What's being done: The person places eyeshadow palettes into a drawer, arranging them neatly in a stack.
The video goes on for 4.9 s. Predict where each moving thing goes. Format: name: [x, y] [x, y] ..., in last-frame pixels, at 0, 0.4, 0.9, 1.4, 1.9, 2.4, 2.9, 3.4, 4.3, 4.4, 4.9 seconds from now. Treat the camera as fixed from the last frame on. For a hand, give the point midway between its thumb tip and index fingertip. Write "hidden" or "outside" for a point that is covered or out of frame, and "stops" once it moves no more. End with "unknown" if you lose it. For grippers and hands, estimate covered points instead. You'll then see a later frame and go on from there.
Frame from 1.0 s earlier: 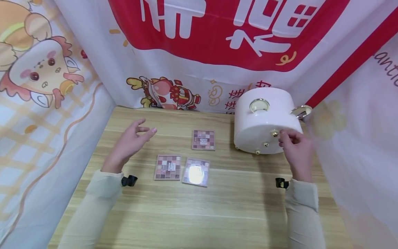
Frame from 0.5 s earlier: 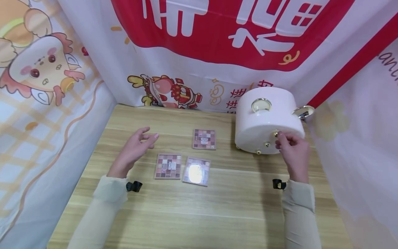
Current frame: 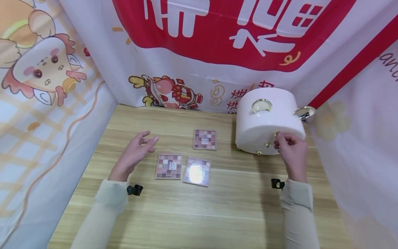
white organizer drawer with gold knob: [273, 133] [273, 133] [273, 133] [273, 135] [274, 137] [274, 140] [275, 142] [275, 144] stops
square pink eyeshadow palette: [169, 167] [169, 167] [169, 167] [169, 167] [169, 167] [170, 167] [169, 168] [167, 166] [173, 150] [173, 149] [175, 147]
left hand: [150, 134] [153, 138] [162, 157] [162, 165] [162, 166] [162, 166] [160, 168] [159, 166] [165, 151] [165, 151] [166, 148]
right hand: [274, 135] [272, 136] [272, 137] [273, 139] [274, 146] [275, 150] [275, 156] [275, 160] [275, 165] [276, 165] [301, 167]

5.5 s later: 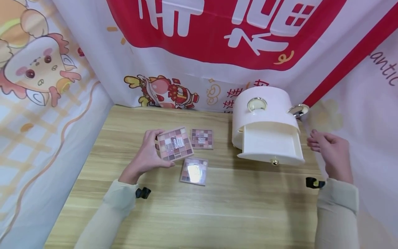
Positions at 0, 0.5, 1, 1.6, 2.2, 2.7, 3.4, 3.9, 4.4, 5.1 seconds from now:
square pink eyeshadow palette: [175, 145] [181, 141] [193, 136] [213, 133] [234, 132] [251, 136] [269, 138] [274, 139] [272, 139] [269, 139]
left hand: [166, 146] [172, 143] [184, 138] [204, 133] [223, 131] [239, 134] [258, 135] [268, 136] [264, 142] [262, 133]
right hand: [307, 132] [300, 127] [296, 127] stops

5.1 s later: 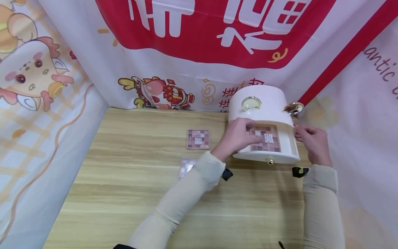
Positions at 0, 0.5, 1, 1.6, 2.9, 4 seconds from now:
square pink eyeshadow palette: [190, 170] [190, 170] [190, 170] [190, 170] [191, 171] [195, 160]
left hand: [257, 132] [238, 127] [215, 135] [193, 148] [182, 170] [186, 159]

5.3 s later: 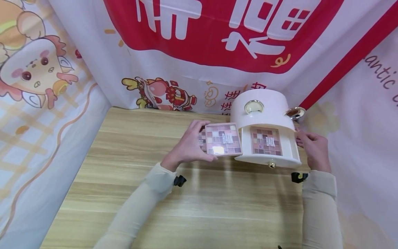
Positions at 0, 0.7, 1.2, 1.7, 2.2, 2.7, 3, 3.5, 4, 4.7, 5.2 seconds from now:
square pink eyeshadow palette: [223, 140] [246, 140] [257, 141] [266, 142] stops
left hand: [210, 140] [233, 138] [245, 139] [254, 139] [259, 136] [263, 137] [256, 136] [239, 130] [218, 128] [199, 135] [195, 139]

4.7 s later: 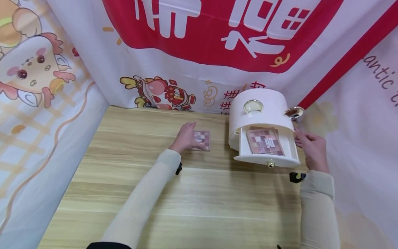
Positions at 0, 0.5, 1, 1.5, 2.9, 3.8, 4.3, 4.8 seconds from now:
square pink eyeshadow palette: [199, 140] [199, 141] [199, 141] [202, 133] [241, 136] [270, 144] [272, 141] [271, 140]
left hand: [198, 134] [194, 139] [192, 139] [195, 131] [229, 132] [257, 139] [261, 137] [262, 139]

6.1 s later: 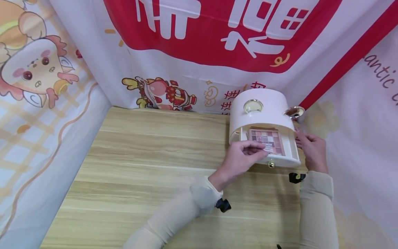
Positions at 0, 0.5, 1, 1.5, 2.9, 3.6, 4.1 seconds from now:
white organizer drawer with gold knob: [268, 147] [268, 147] [268, 147] [268, 147] [267, 139] [266, 135] [265, 133]
left hand: [263, 152] [269, 171] [270, 169] [269, 166] [269, 150] [267, 141] [266, 136]

